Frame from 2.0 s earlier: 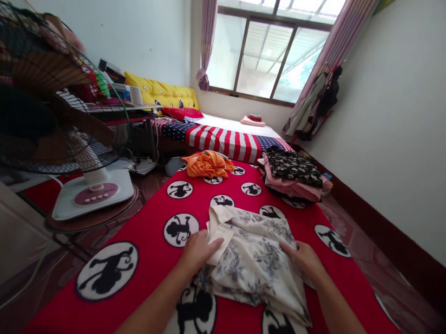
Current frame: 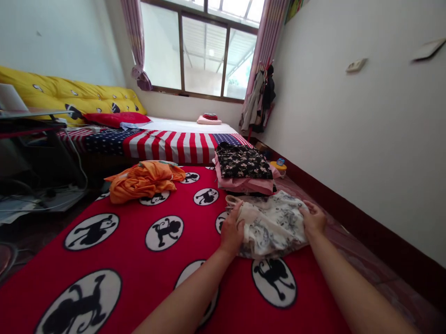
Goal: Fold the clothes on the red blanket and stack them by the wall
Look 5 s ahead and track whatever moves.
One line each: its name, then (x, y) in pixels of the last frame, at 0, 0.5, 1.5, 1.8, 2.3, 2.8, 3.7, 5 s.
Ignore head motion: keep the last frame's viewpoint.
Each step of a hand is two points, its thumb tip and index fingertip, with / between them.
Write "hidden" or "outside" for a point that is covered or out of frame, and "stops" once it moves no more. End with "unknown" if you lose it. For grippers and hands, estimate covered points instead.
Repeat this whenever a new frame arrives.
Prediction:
orange jacket with white and mint stripes: (145, 181) (145, 181) (145, 181) (150, 177) (147, 240) (121, 284) (172, 333) outside
left hand: (240, 224)/(240, 203) (239, 224)/(243, 212) (163, 208)/(164, 192) (139, 194)/(136, 175) (116, 320)/(135, 325) outside (87, 316)/(96, 283) (64, 307)/(74, 287)
right hand: (299, 210)/(301, 204) (249, 208)/(248, 202) (231, 226)/(230, 213) (231, 226)/(230, 214) (234, 225)/(235, 215) (183, 240)/(187, 215) unknown

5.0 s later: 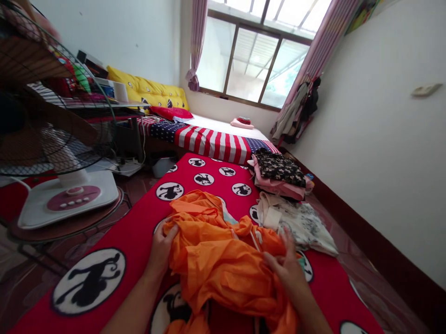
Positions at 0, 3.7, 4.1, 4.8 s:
left hand: (179, 223)/(175, 217) (162, 213)/(159, 214) (191, 271)/(198, 248) unknown
right hand: (261, 255)/(270, 230) (314, 272)/(317, 277) (336, 269)/(337, 272) (332, 284)/(331, 287)

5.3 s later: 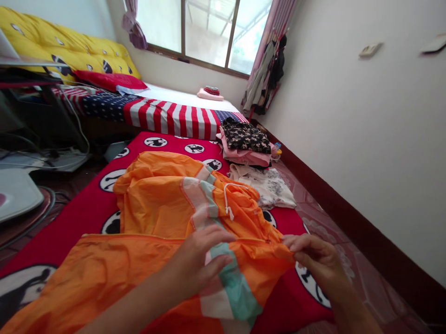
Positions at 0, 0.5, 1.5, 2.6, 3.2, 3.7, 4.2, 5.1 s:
orange jacket with white and mint stripes: (178, 243) (178, 243) (175, 247) (178, 251) (169, 217) (172, 198) (171, 230) (183, 238)
left hand: (233, 255)/(238, 243) (259, 243)/(263, 242) (229, 245)/(235, 241) (133, 242)/(133, 227) (127, 224)/(132, 232) (120, 231)/(124, 230) (124, 236)/(128, 232) (136, 236)/(139, 235)
right hand: (293, 251)/(293, 253) (288, 254)/(278, 239) (260, 255)/(260, 268) (199, 251)/(194, 231) (161, 178)/(163, 182) (205, 135)/(203, 132) (186, 224)/(180, 230) (203, 207)/(205, 211)

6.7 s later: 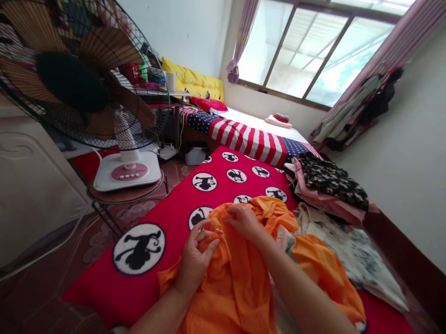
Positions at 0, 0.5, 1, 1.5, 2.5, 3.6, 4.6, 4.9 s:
orange jacket with white and mint stripes: (256, 271) (258, 279) stops
left hand: (217, 238)/(210, 222) (219, 238)/(215, 228) (218, 236)/(216, 228) (224, 244)/(220, 227) (225, 245)/(226, 235) (224, 244)/(226, 235) (231, 253)/(228, 263) (231, 249)/(231, 252)
right hand: (225, 219)/(226, 215) (247, 233)/(242, 230) (238, 237)/(235, 241) (236, 239)/(243, 251) (232, 245)/(242, 258) (232, 249)/(228, 245) (237, 254)/(230, 250) (238, 254)/(231, 249)

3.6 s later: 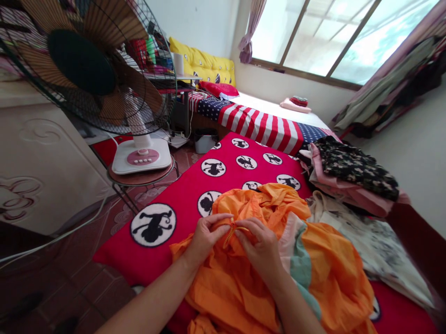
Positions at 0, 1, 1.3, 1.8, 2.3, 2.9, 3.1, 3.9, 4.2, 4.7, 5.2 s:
left hand: (231, 225)/(233, 217) (238, 234)/(235, 243) (238, 230)/(238, 233) (235, 230)/(237, 234) (231, 222)/(229, 228) (234, 228)/(225, 239) (235, 230)/(227, 241) (240, 237)/(227, 248) (242, 239)/(233, 252) (236, 228)/(236, 238) (233, 227)/(231, 238)
right hand: (239, 230)/(235, 226) (244, 235)/(237, 232) (245, 235)/(238, 230) (238, 229)/(233, 230) (237, 239)/(246, 246) (238, 244)/(246, 247) (237, 243)/(245, 249) (241, 230)/(244, 242) (244, 231)/(244, 239) (240, 229)/(246, 242) (236, 223)/(236, 224)

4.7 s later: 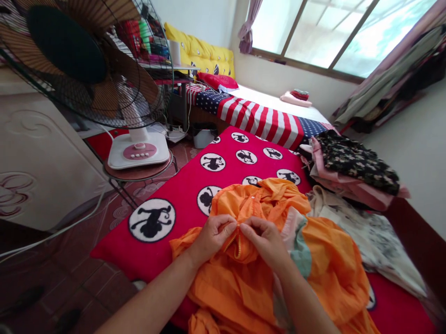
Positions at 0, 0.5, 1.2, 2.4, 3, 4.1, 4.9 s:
orange jacket with white and mint stripes: (266, 259) (265, 258) (270, 266) (274, 270) (273, 267) (281, 264) (290, 274)
left hand: (236, 223)/(236, 233) (233, 222)/(231, 233) (239, 220)/(237, 226) (238, 202)/(238, 207) (246, 212)/(242, 216) (228, 210)/(225, 222) (242, 232)/(240, 235)
right hand: (241, 224)/(247, 237) (236, 218)/(237, 220) (238, 226)/(235, 229) (237, 214)/(234, 220) (247, 216)/(248, 219) (237, 242)/(235, 248) (239, 244)/(238, 254)

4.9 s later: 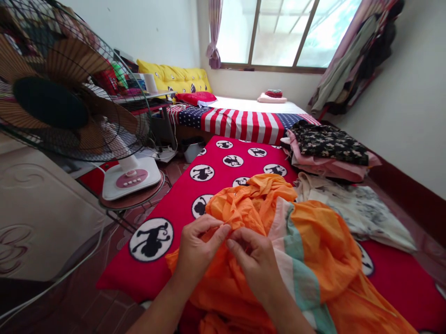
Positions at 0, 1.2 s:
left hand: (229, 228)/(228, 232) (227, 257)/(241, 255)

